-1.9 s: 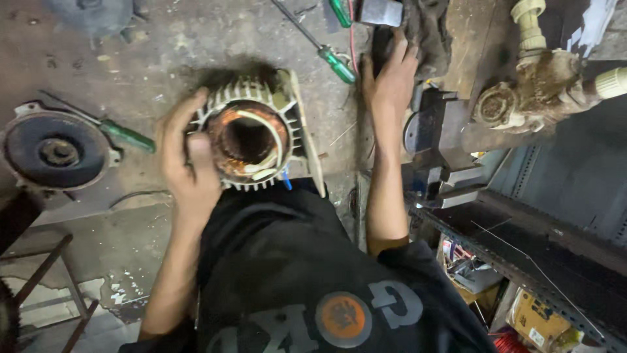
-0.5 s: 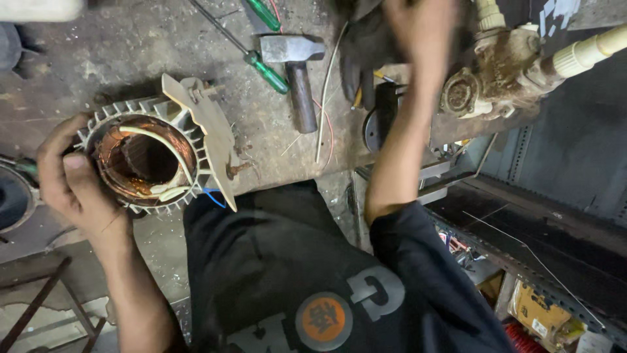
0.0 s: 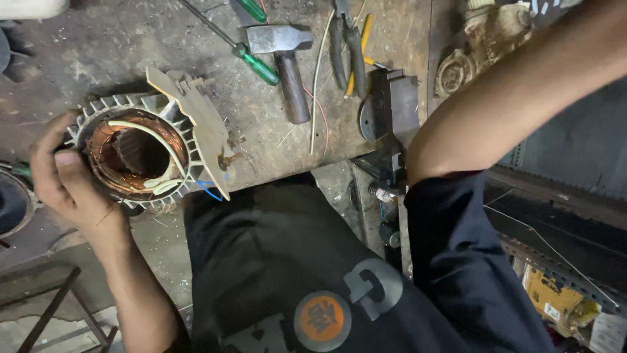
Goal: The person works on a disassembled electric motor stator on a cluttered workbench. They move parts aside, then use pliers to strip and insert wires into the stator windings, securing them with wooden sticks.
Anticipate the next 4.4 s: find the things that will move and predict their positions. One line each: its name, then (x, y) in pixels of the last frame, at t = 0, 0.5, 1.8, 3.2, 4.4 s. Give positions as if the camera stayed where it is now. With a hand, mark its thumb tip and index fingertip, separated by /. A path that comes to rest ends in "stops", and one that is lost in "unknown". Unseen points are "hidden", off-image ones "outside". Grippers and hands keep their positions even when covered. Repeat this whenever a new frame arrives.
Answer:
finned motor stator with copper windings: (139, 151) (136, 152) (145, 149) (160, 144) (131, 142)
dark dirty rag: hidden hidden (439, 83) (355, 48) (280, 82)
left hand: (62, 152)/(70, 120) (64, 154)/(71, 124) (67, 151)/(76, 120) (75, 142)/(85, 120) (43, 110)/(8, 76)

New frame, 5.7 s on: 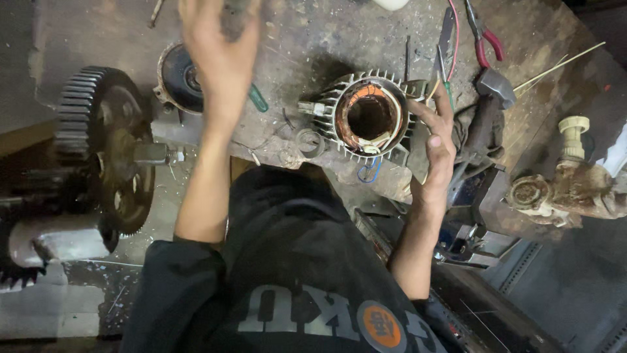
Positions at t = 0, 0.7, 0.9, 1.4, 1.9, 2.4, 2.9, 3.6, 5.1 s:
red insulated wire: (456, 44) (456, 44) (456, 44) (456, 44) (456, 44) (456, 44) (456, 44) (499, 84) (609, 270)
left hand: (259, 11)/outside (379, 334)/(408, 315) (357, 347)/(392, 339) (343, 164)/(356, 138) (328, 128)/(348, 109) (282, 149)/(309, 135) (332, 169)/(352, 156) (345, 168)/(353, 159) (452, 135)/(464, 123)
right hand: (437, 139)/(413, 105) (436, 146)/(428, 112) (425, 147)/(435, 113) (430, 131)/(436, 106) (430, 152)/(442, 132) (416, 229)/(416, 209) (376, 222)/(380, 209) (474, 103)/(479, 91) outside

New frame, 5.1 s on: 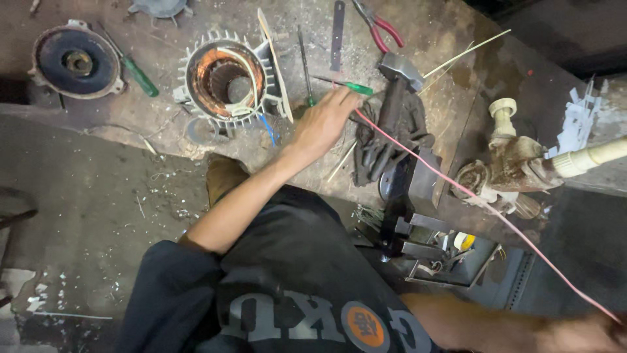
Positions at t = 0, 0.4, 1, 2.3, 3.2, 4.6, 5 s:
dark-handled cutting pliers: (380, 152) (380, 152) (380, 152) (380, 152) (386, 152) (371, 204) (352, 222)
red insulated wire: (480, 201) (361, 159) (286, 159) (356, 196) (307, 176) (304, 172) (319, 169)
left hand: (352, 113)/(361, 99) (353, 198)/(371, 171) (340, 190)/(332, 165) (308, 205)/(303, 223) (297, 183)/(303, 188) (294, 180)/(295, 171) (314, 177)/(316, 164)
right hand: outside (447, 167)/(442, 163) (379, 120)/(374, 118) (495, 190)/(482, 197) (368, 158)/(390, 151) (372, 214)/(354, 211) (341, 234)/(334, 227)

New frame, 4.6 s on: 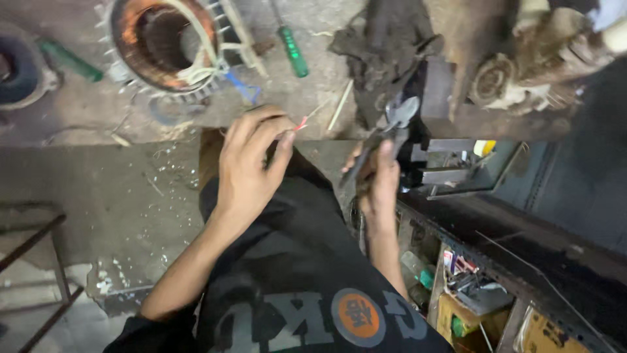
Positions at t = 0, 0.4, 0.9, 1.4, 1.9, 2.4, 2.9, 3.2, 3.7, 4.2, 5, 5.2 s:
dark-handled cutting pliers: (382, 135) (365, 159) (348, 160) (346, 164) (344, 167) (341, 178) (364, 138) (356, 104) (329, 79) (329, 79) hidden hidden
red insulated wire: (299, 126) (311, 117) (323, 136) (337, 142) (330, 151) (334, 174) (240, 145) (311, 150) (299, 154) (252, 167) (166, 111) (67, 125)
left hand: (290, 135)/(289, 125) (312, 126)/(311, 110) (325, 139)/(326, 129) (328, 150)/(324, 138) (323, 169)/(316, 161) (329, 182)/(327, 178) (331, 169)/(341, 157) (314, 166)/(309, 138) (295, 164)/(281, 148) (246, 177)/(228, 163) (141, 114)/(128, 88) (156, 110)/(148, 82)
right hand: (386, 146)/(365, 146) (356, 174)/(347, 169) (332, 170)/(337, 158) (329, 166)/(340, 148) (329, 171)/(340, 160) (342, 194)/(342, 199) (369, 153)/(353, 158) (350, 119)/(359, 120) (311, 158)/(320, 142) (295, 169)/(303, 153) (206, 129)/(203, 113) (219, 137)/(220, 125)

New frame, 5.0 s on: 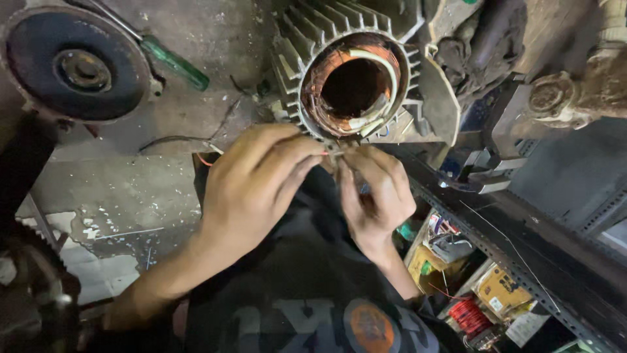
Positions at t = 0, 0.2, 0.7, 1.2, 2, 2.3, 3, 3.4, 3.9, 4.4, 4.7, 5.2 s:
red insulated wire: (324, 154) (209, 159) (219, 154) (216, 152) (218, 155) (219, 156) (229, 157) (218, 157) stops
left hand: (311, 164)/(313, 143) (323, 158)/(330, 136) (318, 168)/(333, 140) (319, 167)/(337, 139) (333, 160)/(339, 142) (337, 159)/(338, 140) (343, 164)/(342, 147) (338, 161)/(341, 145) (327, 165)/(343, 153) (326, 165)/(340, 152) stops
right hand: (343, 162)/(355, 155) (347, 166)/(361, 162) (342, 169)/(353, 175) (353, 174)/(361, 169) (376, 158)/(380, 151) (353, 156)/(348, 151) (363, 165)/(359, 170) (351, 162)/(353, 157) (344, 177)/(356, 173) (342, 176)/(355, 164) (346, 177)/(358, 171) (359, 177)/(355, 176)

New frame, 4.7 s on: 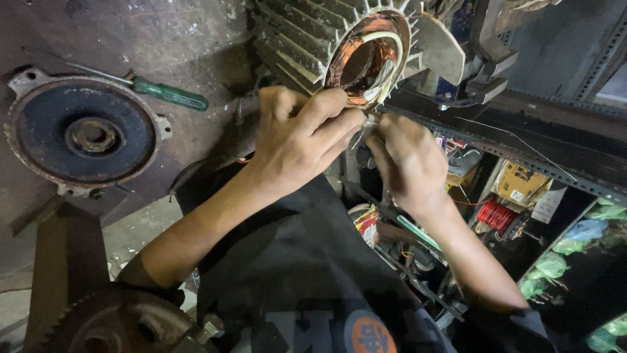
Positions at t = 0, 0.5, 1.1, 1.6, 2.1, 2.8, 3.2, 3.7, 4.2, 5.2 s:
right hand: (370, 133)/(381, 123) (381, 129)/(375, 129) (355, 143)/(364, 129) (371, 131)/(370, 132) (367, 127)/(373, 123) (372, 129)/(368, 132) (368, 130)/(374, 126) (372, 133)/(380, 126) (369, 132)/(378, 126) (368, 134)/(374, 131)

